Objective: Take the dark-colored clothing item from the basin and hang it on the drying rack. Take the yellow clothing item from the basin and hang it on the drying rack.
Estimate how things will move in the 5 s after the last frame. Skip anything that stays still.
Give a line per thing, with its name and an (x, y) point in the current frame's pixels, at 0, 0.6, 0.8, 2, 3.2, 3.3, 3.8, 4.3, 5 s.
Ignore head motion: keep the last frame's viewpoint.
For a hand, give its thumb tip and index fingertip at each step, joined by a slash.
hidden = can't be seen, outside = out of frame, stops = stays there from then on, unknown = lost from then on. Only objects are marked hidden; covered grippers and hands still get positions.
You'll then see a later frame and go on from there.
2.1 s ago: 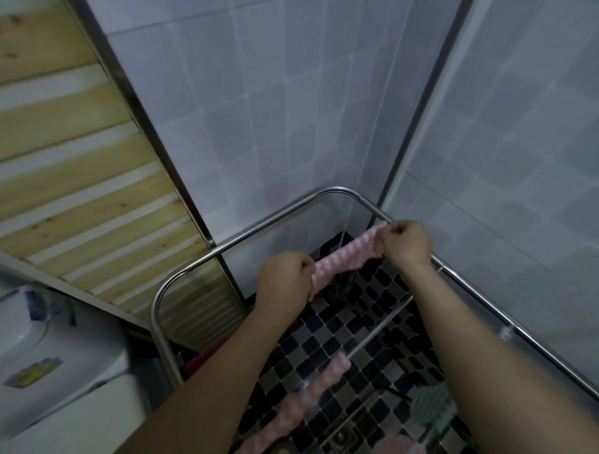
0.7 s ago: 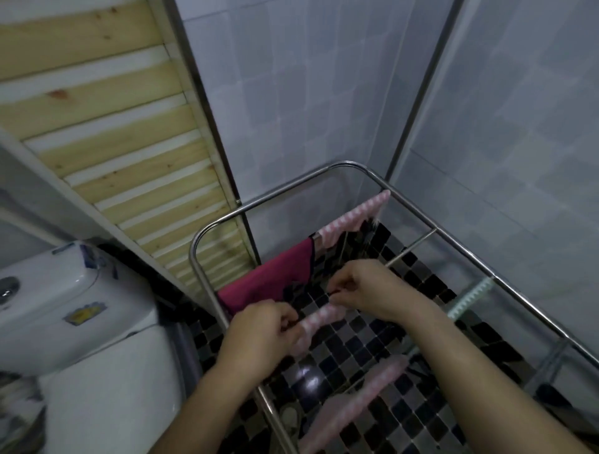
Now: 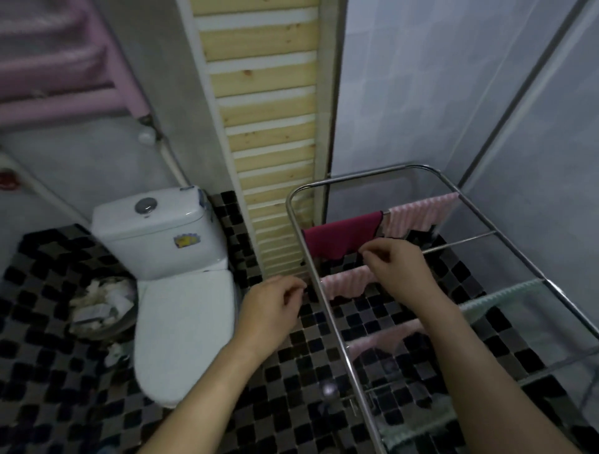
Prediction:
left hand: (302, 288)/(311, 283) outside outside outside outside outside outside unknown
right hand: (368, 252)/(359, 249) outside outside outside outside outside outside unknown

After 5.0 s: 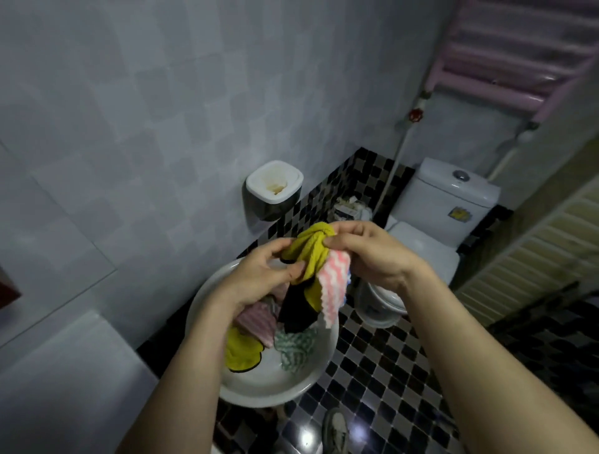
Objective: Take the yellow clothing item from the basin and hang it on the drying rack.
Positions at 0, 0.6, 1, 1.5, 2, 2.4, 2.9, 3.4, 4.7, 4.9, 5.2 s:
yellow and black cloth: (304, 267) (435, 275) outside outside outside outside hidden hidden outside outside outside
pink zigzag cloth: (333, 281) (477, 308) outside outside outside hidden hidden hidden outside outside outside
left hand: (309, 268)/(308, 237) (418, 214)/(404, 243) outside outside unknown
right hand: (321, 245)/(309, 245) (471, 272)/(486, 261) outside outside outside unknown

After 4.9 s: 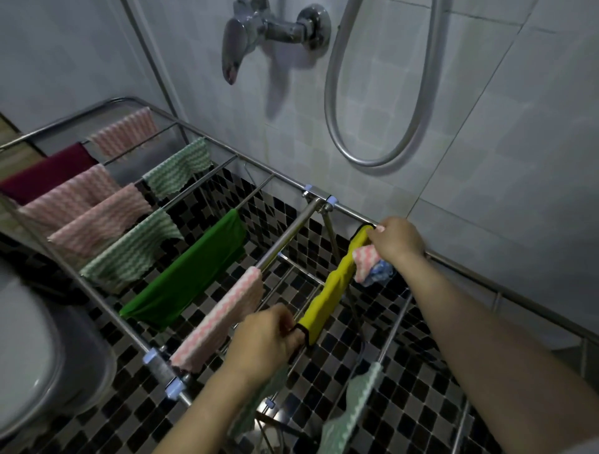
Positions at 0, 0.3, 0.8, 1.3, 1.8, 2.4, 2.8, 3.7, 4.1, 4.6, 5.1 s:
yellow and black cloth: (334, 285) (332, 285) (339, 280) (341, 279) (335, 285) (318, 286) stops
pink zigzag cloth: (365, 260) (359, 257) (368, 256) (369, 260) (369, 251) (346, 311) (342, 342) (276, 429) outside (395, 413) (422, 373)
blue zigzag cloth: (380, 272) (371, 272) (386, 264) (384, 270) (383, 264) (342, 345) (338, 384) (380, 345) (392, 422) (556, 452) outside
left hand: (306, 331)/(297, 326) (310, 331)/(307, 323) (310, 313)/(308, 319) (316, 321)/(311, 310) (308, 321)/(307, 320) (322, 301)/(332, 316) (312, 311)/(326, 330) (215, 283)/(216, 269) (357, 332)/(368, 347) (343, 329)/(359, 338) (368, 266)/(365, 273)
right hand: (371, 228)/(377, 237) (371, 227)/(376, 236) (376, 221)/(380, 225) (375, 224)/(377, 222) (380, 221)/(385, 234) (366, 297)/(342, 295) (349, 366)/(338, 327) (422, 311)/(397, 300) (383, 401)/(341, 328) (490, 365)/(492, 372) (523, 371)/(532, 380)

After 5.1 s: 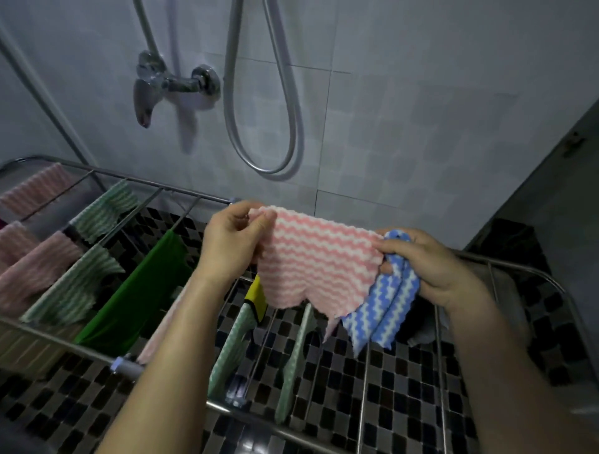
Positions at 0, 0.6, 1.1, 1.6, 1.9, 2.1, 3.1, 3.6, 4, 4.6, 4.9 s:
pink zigzag cloth: (316, 262) (328, 251) (327, 255) (326, 258) (325, 255) (329, 254) (318, 263) stops
blue zigzag cloth: (386, 301) (371, 278) (350, 287) (350, 273) (341, 262) (344, 259) (283, 316) (241, 259) (200, 226) (198, 216) (184, 222)
left hand: (272, 212)/(273, 219) (307, 217)/(301, 223) (323, 274)/(321, 268) (325, 272)/(317, 268) (321, 279)/(321, 265) (329, 270)/(321, 257) (302, 240)/(318, 251) (206, 240)/(206, 240) (152, 220)/(148, 214) (145, 223)/(154, 212) (141, 225)/(143, 219)
right hand: (369, 247)/(372, 248) (370, 237)/(376, 238) (328, 228)/(337, 247) (330, 226)/(336, 231) (334, 229)/(328, 230) (339, 221)/(343, 229) (314, 269)/(292, 240) (259, 221)/(255, 219) (216, 183)/(213, 175) (197, 179)/(198, 175) (188, 189)/(184, 178)

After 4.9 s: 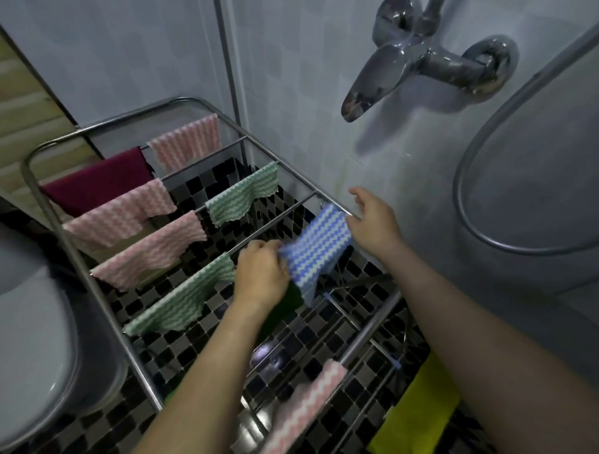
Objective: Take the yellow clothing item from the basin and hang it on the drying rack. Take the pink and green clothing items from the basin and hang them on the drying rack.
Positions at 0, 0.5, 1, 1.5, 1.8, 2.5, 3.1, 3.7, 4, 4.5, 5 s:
blue zigzag cloth: (318, 245) (328, 257) (329, 256) (333, 264) stops
left hand: (278, 254)/(282, 241) (303, 272)/(302, 267) (305, 282)/(304, 270) (299, 434)/(308, 395) (289, 450)/(296, 421) outside unknown
right hand: (350, 217)/(348, 198) (362, 228)/(356, 222) (358, 246)/(348, 233) (317, 388)/(311, 374) (320, 396)/(313, 373) outside unknown

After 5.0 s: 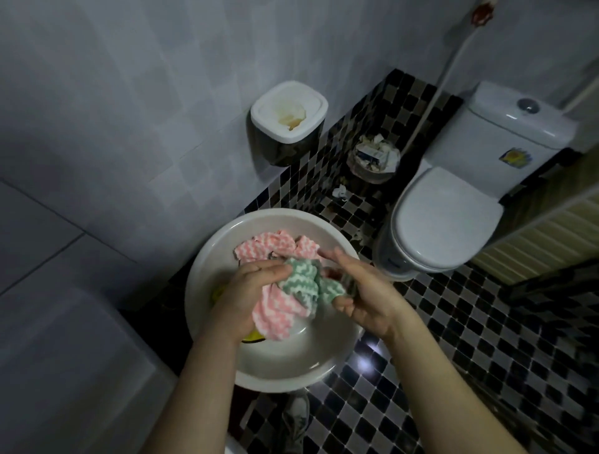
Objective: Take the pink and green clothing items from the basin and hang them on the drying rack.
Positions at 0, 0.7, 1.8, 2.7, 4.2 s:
pink zigzag cloth: (276, 312) (337, 285) outside outside outside
green zigzag cloth: (309, 283) (380, 253) outside outside outside
left hand: (293, 268)/(302, 269) (350, 274)/(351, 231) unknown
right hand: (328, 260)/(312, 261) (410, 248)/(411, 249) unknown

